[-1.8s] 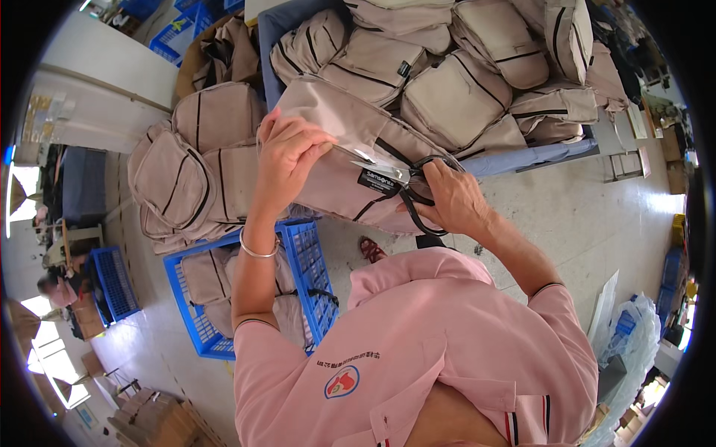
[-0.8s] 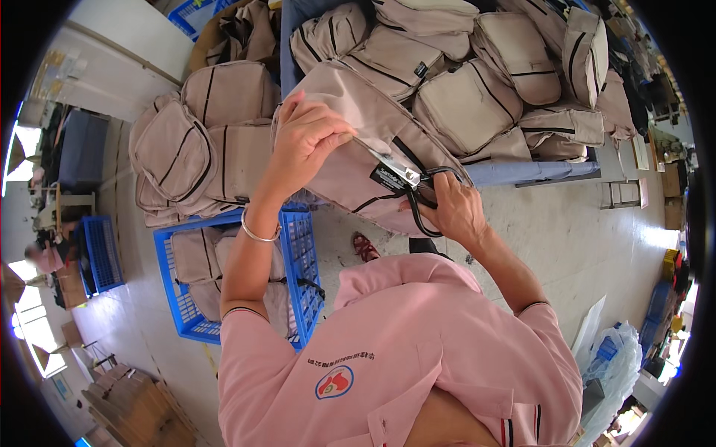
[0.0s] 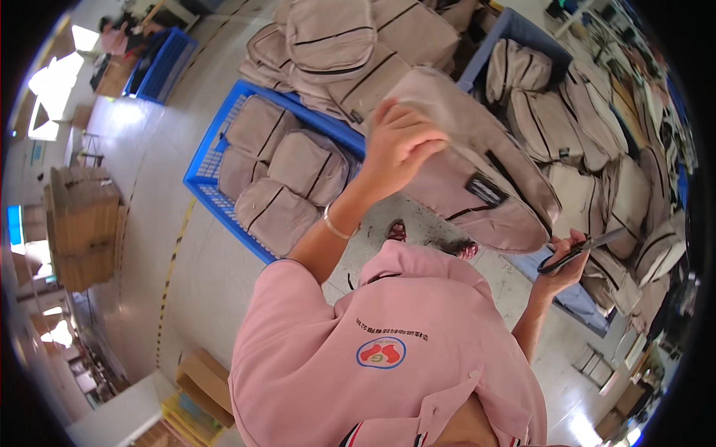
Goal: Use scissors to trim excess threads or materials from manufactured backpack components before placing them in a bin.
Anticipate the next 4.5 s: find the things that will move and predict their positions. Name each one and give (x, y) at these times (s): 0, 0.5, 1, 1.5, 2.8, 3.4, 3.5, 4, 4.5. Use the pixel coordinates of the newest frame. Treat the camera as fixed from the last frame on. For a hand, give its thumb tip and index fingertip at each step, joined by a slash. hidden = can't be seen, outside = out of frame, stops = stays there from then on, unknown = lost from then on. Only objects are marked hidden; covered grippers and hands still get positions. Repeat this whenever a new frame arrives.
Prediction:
black-handled scissors: (582, 247) (510, 197) (519, 230) (571, 312) (559, 268) (544, 254) (546, 250) (544, 245) (583, 171)
beige backpack: (470, 162) (242, 152) (238, 169) stops
beige backpack: (660, 251) (660, 251) (660, 251) (660, 251) (533, 210) (526, 205) stops
left hand: (439, 145)/(441, 143) (181, 211)/(177, 204) (291, 133)/(292, 130) (634, 239)/(625, 242) (477, 240)/(471, 242) (460, 240)/(453, 245) (462, 239)/(455, 243) (454, 237)/(451, 242) (450, 237)/(445, 243)
right hand: (567, 239)/(574, 231) (493, 208)/(503, 205) (505, 242)/(520, 248) (564, 309)/(563, 321) (556, 268)/(545, 275) (537, 261)/(536, 273) (539, 255)/(539, 267) (536, 248)/(534, 265) (575, 178)/(581, 187)

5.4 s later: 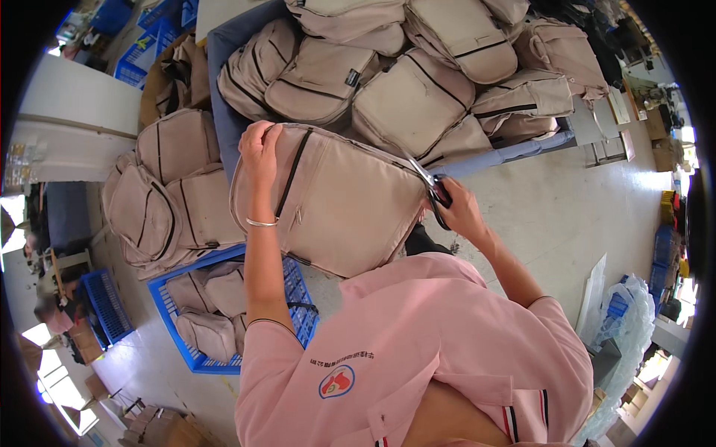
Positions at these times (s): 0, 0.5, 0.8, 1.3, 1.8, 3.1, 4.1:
black-handled scissors: (431, 182) (398, 161) (396, 164) (401, 168) (395, 171) (405, 176) (400, 182)
beige backpack: (333, 199) (339, 193) (339, 190) (338, 190) (337, 190) (342, 198) (301, 204)
left hand: (276, 126)/(272, 127) (288, 127)/(285, 128) (286, 129)/(283, 130) (291, 130)/(288, 132) (294, 131)/(291, 132) (278, 158)/(285, 163) (375, 253)/(373, 254)
right hand: (427, 202)/(441, 190) (401, 185)/(418, 160) (397, 188)/(418, 170) (401, 190)/(424, 166) (398, 191)/(419, 177) (400, 193)/(419, 190) (396, 204)/(408, 201)

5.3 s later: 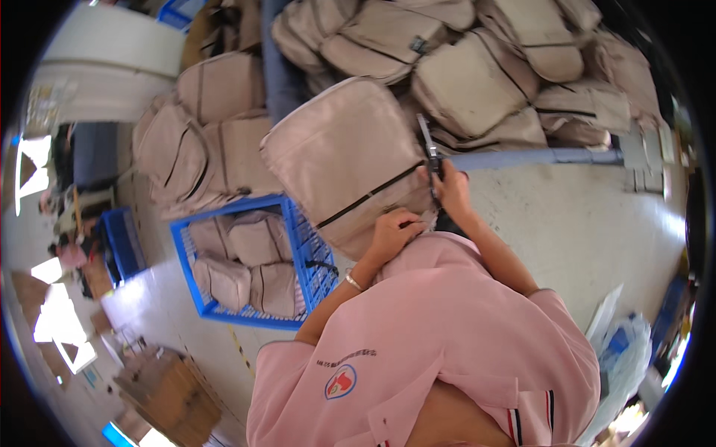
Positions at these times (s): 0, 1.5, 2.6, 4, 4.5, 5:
black-handled scissors: (432, 152) (439, 171) (564, 213) (447, 185) (429, 175) (426, 175)
beige backpack: (347, 165) (233, 257) hidden (269, 259) stops
beige backpack: (582, 108) (582, 108) (596, 108) (364, 177) stops
left hand: (421, 227)/(418, 226) (216, 294)/(213, 291) (569, 90)/(554, 93) (330, 215)/(320, 204) stops
right hand: (421, 172)/(438, 173) (435, 188)/(443, 186) (554, 215)/(557, 226) (436, 197)/(452, 202) (420, 195)/(445, 192) (419, 193)/(441, 198)

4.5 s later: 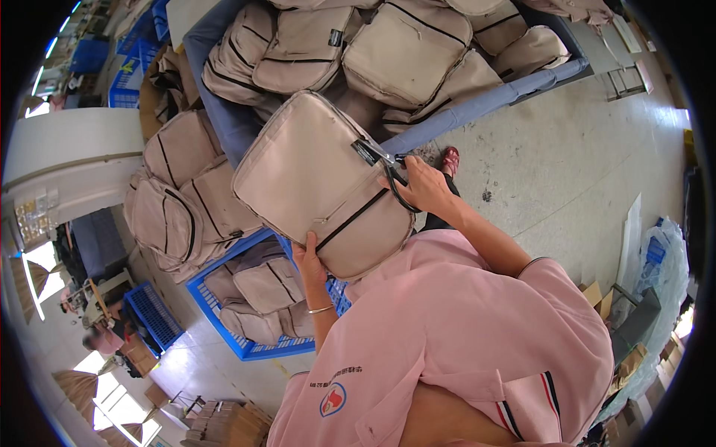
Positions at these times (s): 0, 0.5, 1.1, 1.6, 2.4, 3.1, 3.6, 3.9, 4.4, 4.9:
black-handled scissors: (386, 160) (384, 161) (385, 134) (418, 187) (400, 168) (387, 162) (371, 159) (372, 162) (365, 165) (355, 197)
beige backpack: (323, 184) (323, 186) (322, 192) (279, 222) (270, 179) (293, 193) (278, 206) (279, 203) (274, 203) (266, 214)
left hand: (311, 232)/(303, 224) (312, 233)/(303, 223) (327, 254)/(327, 248) (234, 286)/(232, 278) (310, 105)/(312, 104) (279, 132)/(281, 130) (271, 139)/(272, 137) (269, 140)/(273, 138) (274, 145)/(276, 142) (233, 152)/(239, 141)
right hand: (382, 183)/(411, 170) (381, 181)/(409, 177) (375, 159)/(400, 158) (410, 181)/(406, 185) (387, 195)/(410, 167) (380, 192)/(406, 157) (376, 184)/(398, 154) (381, 186)/(399, 162) (370, 187)/(390, 163) (374, 202)/(380, 187)

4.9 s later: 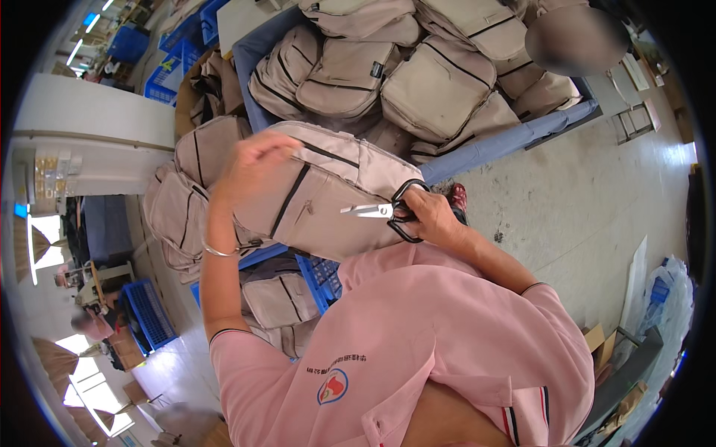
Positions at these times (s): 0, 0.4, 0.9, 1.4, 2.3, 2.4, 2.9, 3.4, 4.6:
black-handled scissors: (386, 210) (393, 224) (441, 175) (425, 199) (410, 182) (404, 168) (406, 181) (423, 178) (529, 157)
beige backpack: (324, 192) (317, 212) (295, 206) (342, 200) (341, 206) (335, 209) (228, 315) (250, 359) hidden
left hand: (285, 148)/(292, 140) (233, 182)/(237, 177) (355, 253)/(348, 247) (420, 254)/(413, 247) (418, 255)/(411, 248) (417, 255)/(410, 249) (253, 350)/(243, 351) (257, 360)/(252, 363) (390, 119)/(390, 118)
right hand: (403, 217)/(410, 203) (405, 227)/(412, 213) (428, 201)/(440, 193) (416, 221)/(441, 211) (402, 198)/(425, 196) (400, 190)/(418, 187) (396, 193)/(403, 197) (421, 191)/(421, 196) (520, 158)/(517, 170)

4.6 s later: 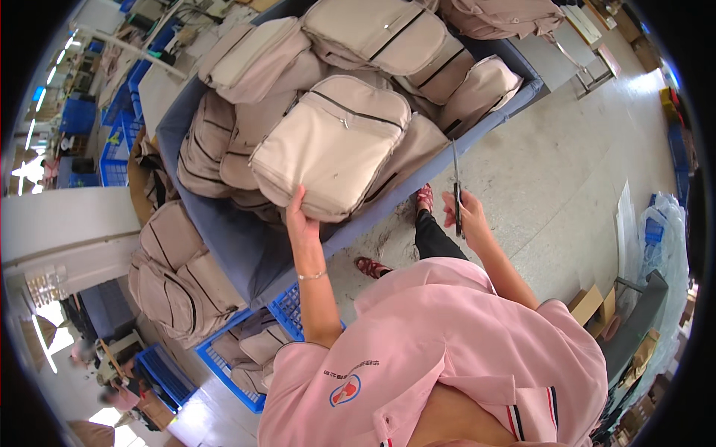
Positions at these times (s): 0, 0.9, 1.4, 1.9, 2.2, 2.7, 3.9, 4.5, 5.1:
black-handled scissors: (458, 188) (396, 249) (393, 264) (394, 263) (398, 260) (398, 255) (295, 178) (380, 287) (378, 260)
beige backpack: (332, 148) (326, 251) (330, 246) (331, 246) (334, 243) (335, 243) (321, 255) (289, 288) (299, 280)
left hand: (301, 188)/(305, 181) (357, 314)/(366, 319) (362, 308)/(365, 310) (364, 309)/(368, 310) (365, 308)/(372, 308) (366, 308)/(374, 311) (346, 319)/(347, 310) (210, 286)/(220, 286) (259, 229)/(255, 221)
right hand: (444, 195)/(447, 205) (384, 261)/(393, 262) (379, 278)/(402, 277) (381, 278)/(403, 279) (386, 276)/(406, 278) (388, 272)/(407, 275) (307, 186)/(311, 174) (368, 297)/(379, 290) (375, 277)/(387, 266)

